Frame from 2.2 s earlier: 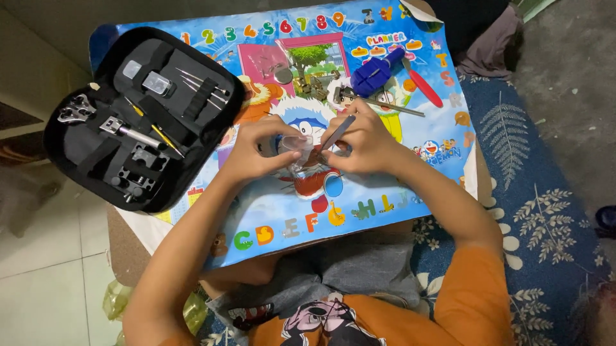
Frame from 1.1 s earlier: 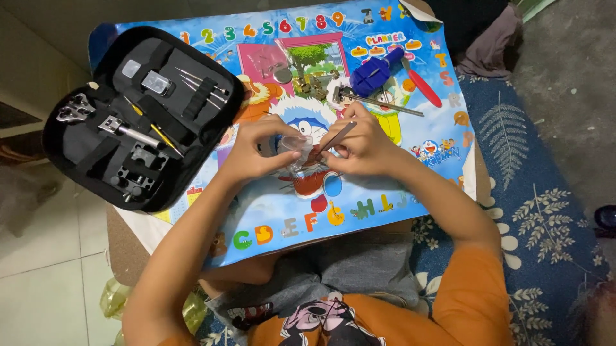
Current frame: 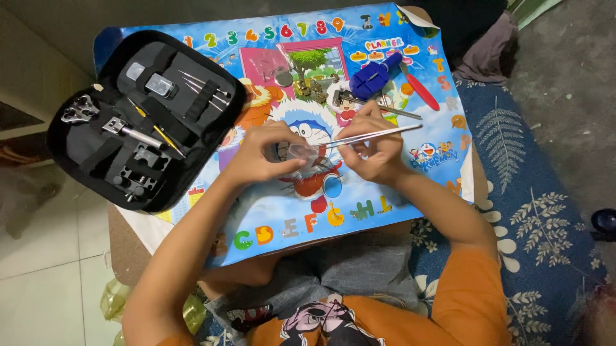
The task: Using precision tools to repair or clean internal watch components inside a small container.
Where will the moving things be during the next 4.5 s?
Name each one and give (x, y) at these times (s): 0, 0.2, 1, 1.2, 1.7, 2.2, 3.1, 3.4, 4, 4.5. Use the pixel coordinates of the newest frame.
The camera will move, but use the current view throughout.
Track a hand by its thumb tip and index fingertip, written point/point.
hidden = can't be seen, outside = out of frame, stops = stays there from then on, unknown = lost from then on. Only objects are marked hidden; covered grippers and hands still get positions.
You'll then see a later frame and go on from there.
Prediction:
metal tweezers: (371, 136) (354, 128) (369, 148) (368, 155) (372, 138) (359, 138) (359, 149) (347, 151) (344, 144) (345, 150)
left hand: (305, 164)/(307, 149) (302, 157)/(305, 143) (302, 160)/(305, 146) (303, 161)/(306, 147) (304, 161)/(306, 147) (305, 161)/(307, 147) (305, 166)/(306, 152) (305, 161)/(307, 156) (302, 151)/(304, 149) (305, 154)/(305, 151)
right hand: (334, 144)/(336, 141) (330, 139)/(335, 140) (337, 139)/(341, 141) (334, 148)/(337, 147) (342, 136)/(350, 140) (343, 142)/(346, 143) (327, 155)/(330, 154) (321, 158)/(322, 157) (311, 145)/(311, 143) (309, 148)/(323, 160)

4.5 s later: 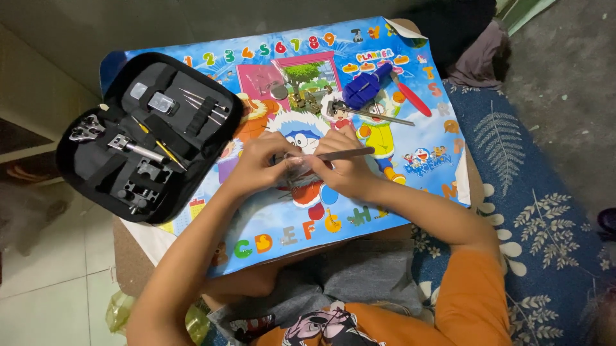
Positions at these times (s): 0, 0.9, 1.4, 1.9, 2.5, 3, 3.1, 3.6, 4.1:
metal tweezers: (338, 155) (344, 151) (351, 161) (345, 160) (326, 161) (327, 162) (327, 162) (324, 162) (323, 168)
right hand: (302, 155)/(317, 166) (308, 149)/(324, 168) (312, 156)/(331, 169) (311, 159)/(332, 168) (302, 169)/(322, 170) (302, 169)/(320, 170) (301, 169)/(318, 169) (300, 170)/(319, 169) (300, 171)/(313, 172)

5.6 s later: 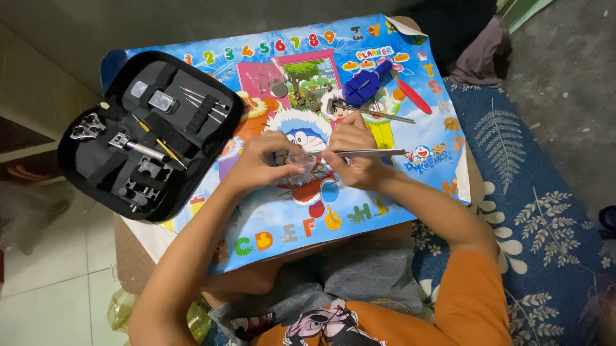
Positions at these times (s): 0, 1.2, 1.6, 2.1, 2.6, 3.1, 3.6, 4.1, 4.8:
metal tweezers: (359, 153) (364, 147) (353, 150) (352, 152) (333, 162) (330, 163) (329, 163) (329, 163) (333, 160)
left hand: (306, 171)/(303, 158) (301, 167)/(301, 154) (302, 167)/(302, 153) (301, 166)/(301, 154) (301, 165)/(302, 152) (300, 163)/(301, 151) (299, 161)/(300, 150) (299, 162)/(299, 150) (295, 158)/(296, 146)
right hand: (319, 150)/(333, 162) (324, 150)/(345, 164) (319, 155)/(341, 166) (319, 157)/(340, 166) (306, 168)/(324, 170) (306, 170)/(320, 168) (308, 166)/(323, 165) (308, 166)/(321, 166) (317, 163)/(333, 166)

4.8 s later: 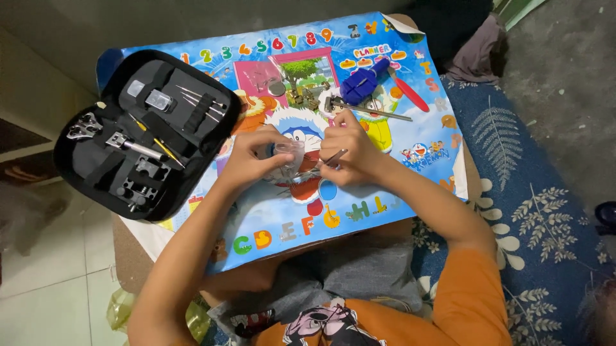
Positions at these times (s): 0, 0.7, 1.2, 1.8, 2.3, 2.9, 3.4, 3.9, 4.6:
metal tweezers: (330, 160) (331, 163) (333, 158) (362, 160) (366, 156) (374, 155) (374, 157) (339, 159) (334, 157)
small clear plastic container: (288, 157) (288, 156) (288, 156) (297, 168) (296, 168) (295, 167) (293, 162) stops
left hand: (292, 158)/(293, 146) (292, 158)/(293, 147) (293, 158)/(293, 147) (305, 175)/(303, 163) (305, 175)/(302, 162) (303, 173)/(302, 161) (299, 168)/(299, 156) stops
right hand: (314, 162)/(330, 165) (314, 165)/(329, 166) (315, 162)/(329, 166) (322, 158)/(329, 164) (328, 160)/(337, 170) (338, 157)/(349, 167) (335, 162)/(348, 170) (315, 162)/(334, 162) (316, 159)/(334, 161)

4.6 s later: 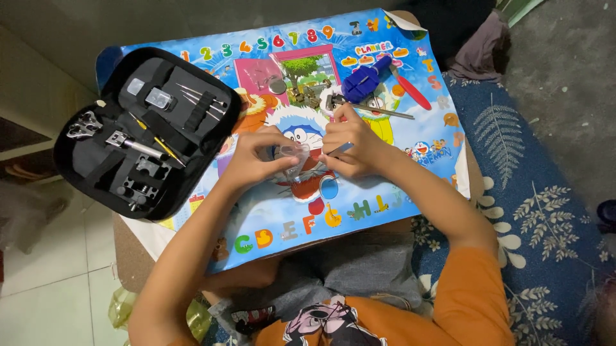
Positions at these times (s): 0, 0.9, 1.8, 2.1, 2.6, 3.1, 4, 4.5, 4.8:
metal tweezers: (335, 152) (368, 133) (352, 134) (348, 134) (346, 131) (372, 132) (351, 154) stops
left hand: (298, 161)/(299, 148) (304, 169)/(302, 156) (306, 168)/(304, 156) (306, 169)/(303, 155) (305, 168)/(303, 154) (304, 170)/(303, 156) (304, 168)/(303, 157) stops
right hand: (316, 155)/(335, 157) (336, 132)/(339, 154) (336, 138)/(357, 147) (330, 139)/(353, 146) (331, 137)/(353, 148) (334, 135)/(340, 147) (316, 157)/(321, 165) (312, 158)/(322, 165) (311, 157)/(324, 165)

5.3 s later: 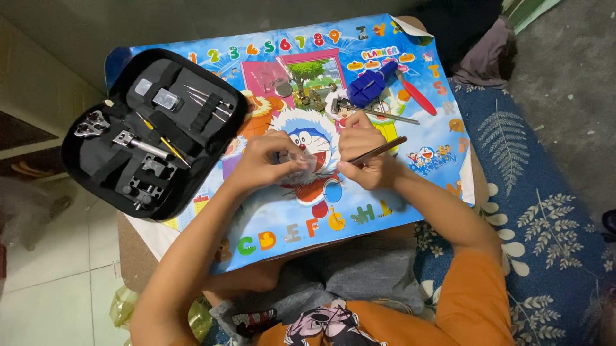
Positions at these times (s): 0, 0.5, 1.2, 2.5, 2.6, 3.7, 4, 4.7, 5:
metal tweezers: (372, 154) (338, 168) (336, 166) (353, 157) (352, 158) (377, 141) (374, 143) (370, 149) (368, 149)
right hand: (331, 162)/(350, 171) (319, 168)/(342, 169) (318, 173)/(336, 177) (315, 164)/(334, 173) (315, 165)/(333, 175) (337, 155)/(354, 162) (335, 156)/(353, 163) (334, 160)/(350, 165) (333, 161)/(349, 164)

